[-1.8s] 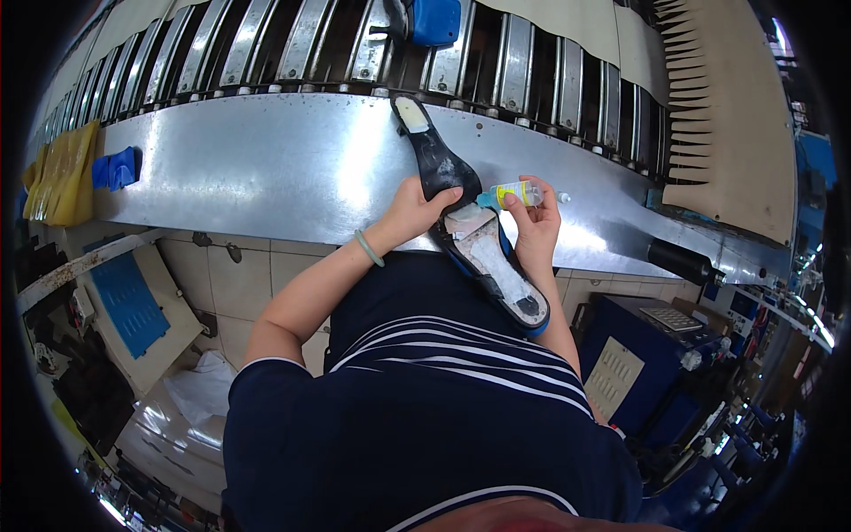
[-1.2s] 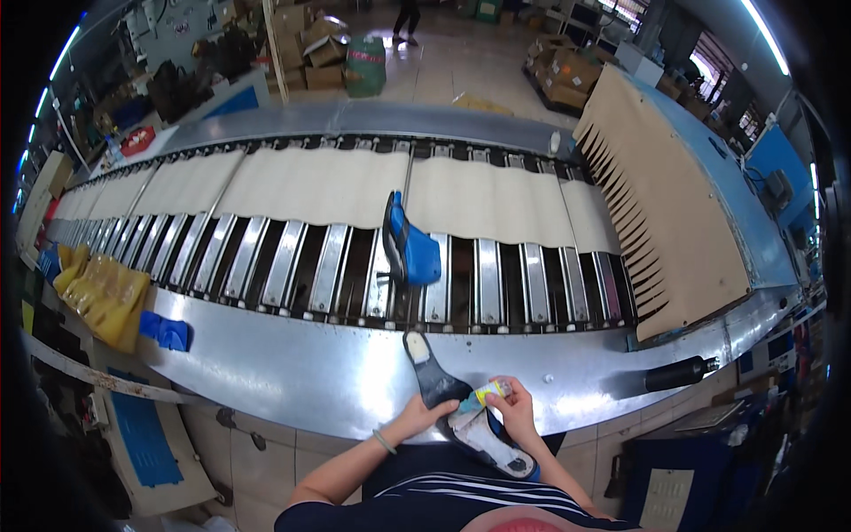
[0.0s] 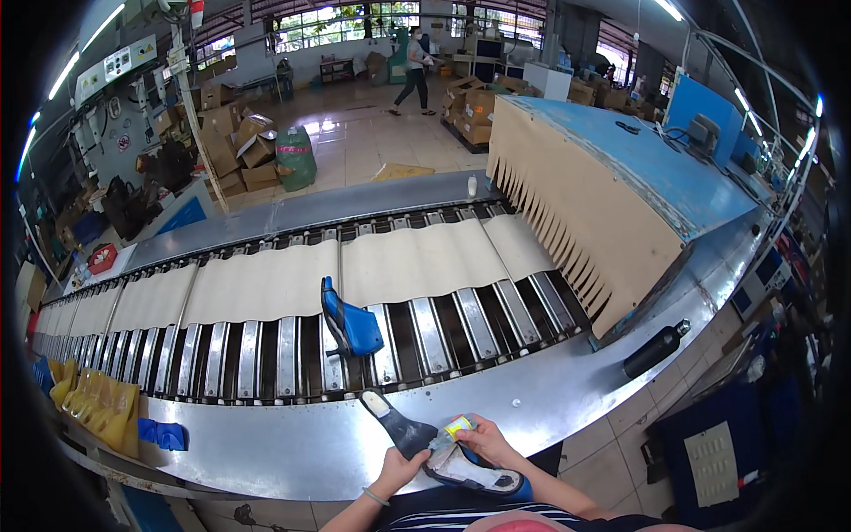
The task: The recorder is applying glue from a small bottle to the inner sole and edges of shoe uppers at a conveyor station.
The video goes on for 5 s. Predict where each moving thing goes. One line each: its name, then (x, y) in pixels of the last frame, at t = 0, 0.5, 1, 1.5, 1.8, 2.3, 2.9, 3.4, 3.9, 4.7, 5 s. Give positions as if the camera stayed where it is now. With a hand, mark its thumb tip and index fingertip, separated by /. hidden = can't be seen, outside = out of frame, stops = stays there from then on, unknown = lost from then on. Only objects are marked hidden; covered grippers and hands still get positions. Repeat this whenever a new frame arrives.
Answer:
black high-heel sole: (402, 427) (402, 420) (414, 413) (421, 411) (415, 412) (422, 408) (422, 407) (419, 411) (414, 416) stops
left hand: (428, 453)/(426, 446) (427, 448)/(428, 443) (433, 446)/(435, 441) (432, 443)/(432, 440) (434, 441)/(429, 443) (435, 442)/(431, 442) (435, 439)/(435, 438) (429, 435)/(430, 431) (425, 437)/(427, 433) (424, 444)/(426, 439) (423, 456)/(426, 444)
right hand: (456, 435)/(451, 422) (449, 434)/(445, 419) (458, 432)/(457, 414) (450, 442)/(447, 423) (446, 446)/(443, 426) (449, 446)/(446, 426) (449, 445)/(446, 424) (468, 424)/(467, 413) (458, 434)/(458, 419) (451, 441)/(446, 423) (451, 443)/(447, 424)

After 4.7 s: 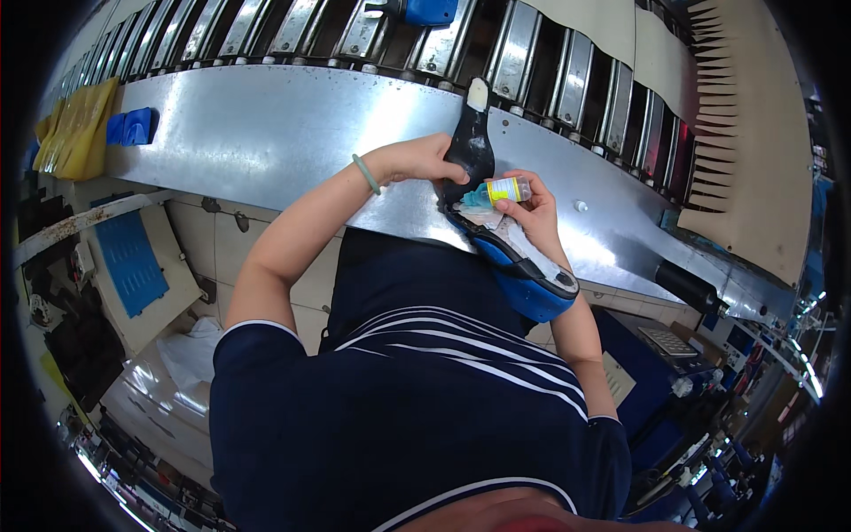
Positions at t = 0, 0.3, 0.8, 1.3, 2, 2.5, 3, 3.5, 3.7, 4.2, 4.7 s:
small glue bottle with yellow label: (501, 190) (501, 192) (495, 192) (488, 194) (480, 186) (504, 180) (501, 178) (484, 179) (487, 177) (627, 180) (628, 229)
left hand: (464, 186)/(467, 179) (454, 202)/(465, 187) (458, 181)/(449, 183) (464, 179)/(453, 182) (452, 159)/(447, 162) (447, 164)/(445, 167) (463, 168)/(455, 169) (462, 164)/(461, 168) (461, 160)/(459, 166) (458, 151)/(461, 154) (448, 144)/(454, 146)
right hand: (497, 204)/(505, 176) (496, 206)/(505, 179) (490, 210)/(497, 178) (485, 213)/(489, 180) (478, 204)/(483, 172) (504, 199)/(508, 164) (500, 195)/(505, 159) (483, 198)/(484, 162) (487, 196)/(488, 159) (640, 183)/(615, 159) (641, 237)/(641, 228)

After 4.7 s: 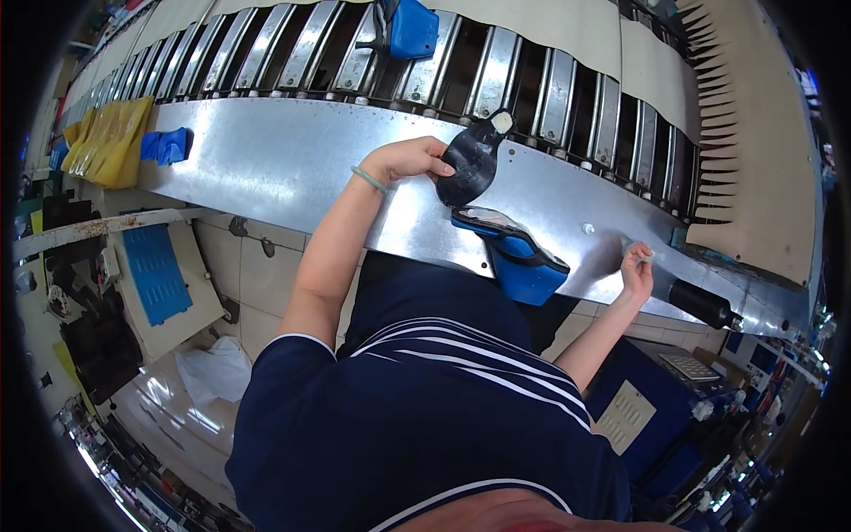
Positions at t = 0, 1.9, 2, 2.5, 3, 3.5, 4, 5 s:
black high-heel sole: (471, 160) (295, 139) (308, 141) stops
shoe upper on blue last: (516, 255) (513, 248) (511, 249) (525, 235) (501, 218) (510, 222) (822, 253) (822, 257)
heeled shoe with sole on blue last: (406, 27) (406, 27) (406, 27) (398, 9) (386, 16) (380, 19) (384, 8) (370, 13)
left hand: (451, 174)/(457, 176) (263, 149)/(257, 128) (274, 133)/(268, 111) (370, 40)/(349, 30) outside outside (399, 34)/(353, 1) (324, 14)/(321, 31)
right hand: (650, 255)/(649, 246) (516, 277)/(545, 226) (508, 267)/(538, 219) (519, 231)/(550, 205) (498, 255)/(543, 218) (512, 251)/(532, 228) (825, 265)/(816, 249) (539, 80)/(540, 45)

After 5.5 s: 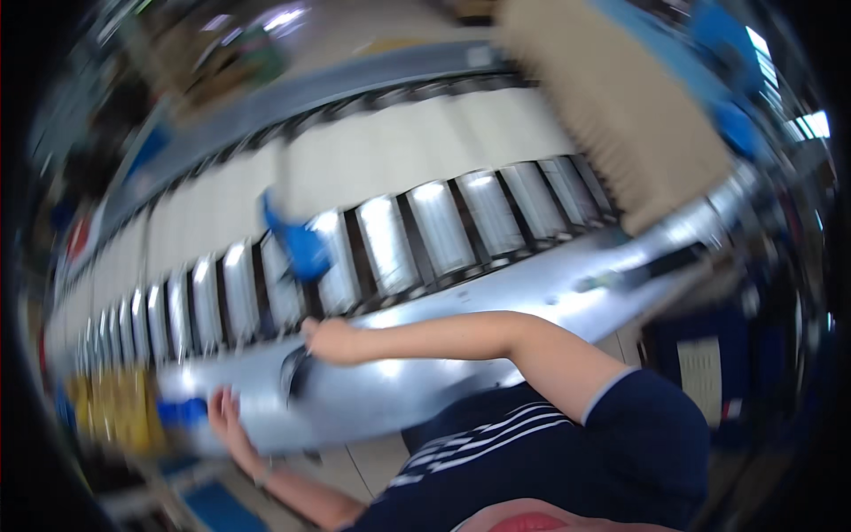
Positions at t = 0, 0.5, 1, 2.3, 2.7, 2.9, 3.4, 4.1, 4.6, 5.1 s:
black high-heel sole: (296, 371) (690, 69) hidden hidden hidden hidden hidden (716, 94) stops
heeled shoe with sole on blue last: (298, 243) (298, 243) (298, 243) (378, 294) (578, 311) (613, 349) (527, 388) (492, 377) (485, 372) (488, 366)
left hand: (225, 393)/(222, 386) (260, 303)/(249, 294) (262, 292)/(249, 289) (292, 286)/(314, 273) (362, 363)/(364, 363) (450, 397)/(452, 380) (505, 425)/(514, 356) (486, 365)/(485, 337) (473, 356)/(479, 342) (472, 346)/(476, 333)
right hand: (322, 342)/(320, 336) (691, 59)/(697, 59) (598, 93)/(603, 67) (368, 289)/(369, 280) (607, 320)/(575, 292) (641, 361)/(602, 342) (543, 387)/(511, 372) (494, 364)/(466, 360) (502, 375)/(491, 352) (592, 333)/(595, 329)

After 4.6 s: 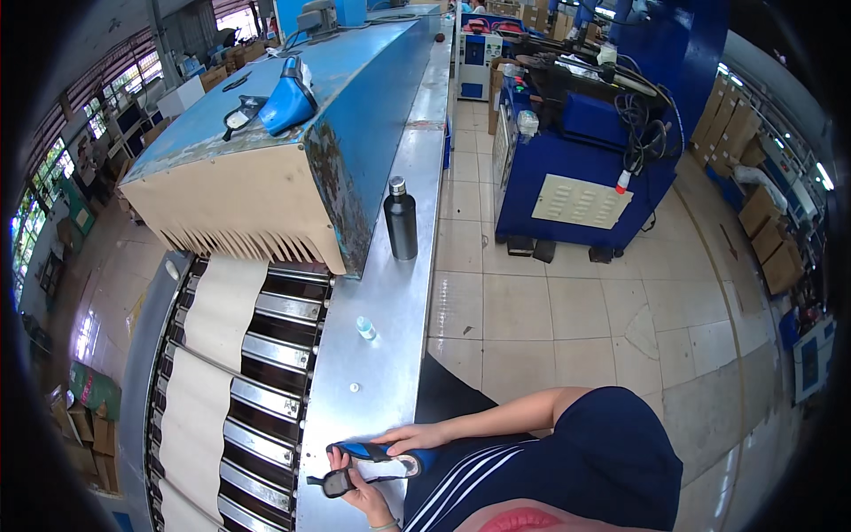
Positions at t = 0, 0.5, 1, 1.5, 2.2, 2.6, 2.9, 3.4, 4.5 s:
small glue bottle with yellow label: (366, 329) (366, 329) (366, 329) (367, 345) (354, 401) (356, 419) (358, 418) (367, 411) (360, 426)
left hand: (350, 469)/(347, 456) (344, 464)/(339, 452) (358, 480)/(338, 457) (369, 481)/(351, 463) (344, 454)/(343, 453) (335, 453)/(335, 449) (334, 446)/(335, 450) (347, 449)/(339, 445) (334, 437)/(337, 449)
right hand: (389, 452)/(371, 445) (409, 347)/(407, 343) (378, 340)/(381, 305) (368, 360)/(360, 342) (366, 400)/(345, 390) (364, 417)/(349, 408) (365, 415)/(353, 407) (374, 404)/(361, 399) (367, 433)/(353, 416)

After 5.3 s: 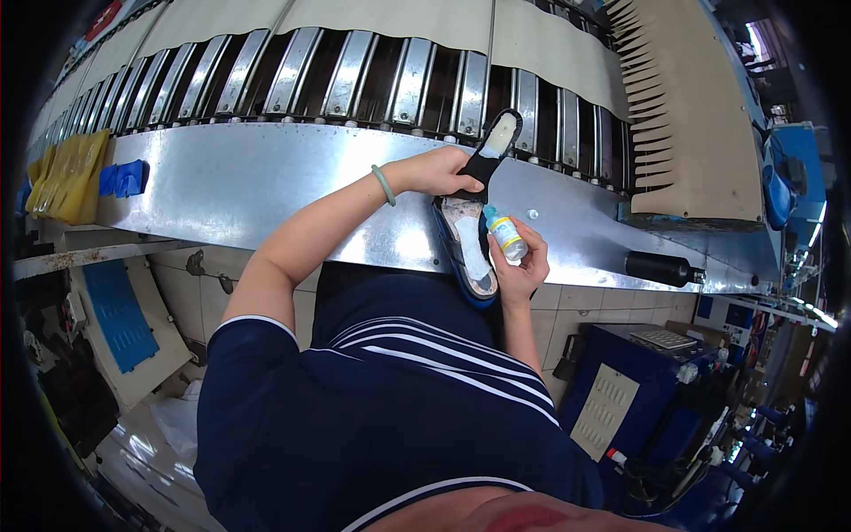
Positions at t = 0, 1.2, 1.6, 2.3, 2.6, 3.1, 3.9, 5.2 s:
small glue bottle with yellow label: (505, 235) (510, 235) (509, 232) (510, 232) (512, 232) (512, 229) (513, 225) (520, 218)
left hand: (479, 191)/(464, 190) (476, 189)/(464, 189) (474, 186)/(460, 187) (472, 184)/(457, 185) (474, 185)/(461, 186) (479, 183)/(456, 184) (467, 205)/(478, 192) (469, 191)/(464, 189)
right hand: (490, 238)/(517, 229) (498, 237)/(524, 228) (498, 235)/(523, 226) (498, 235)/(523, 228) (499, 234)/(524, 227) (501, 231)/(524, 226) (507, 227)/(517, 216) (512, 217)/(518, 208)

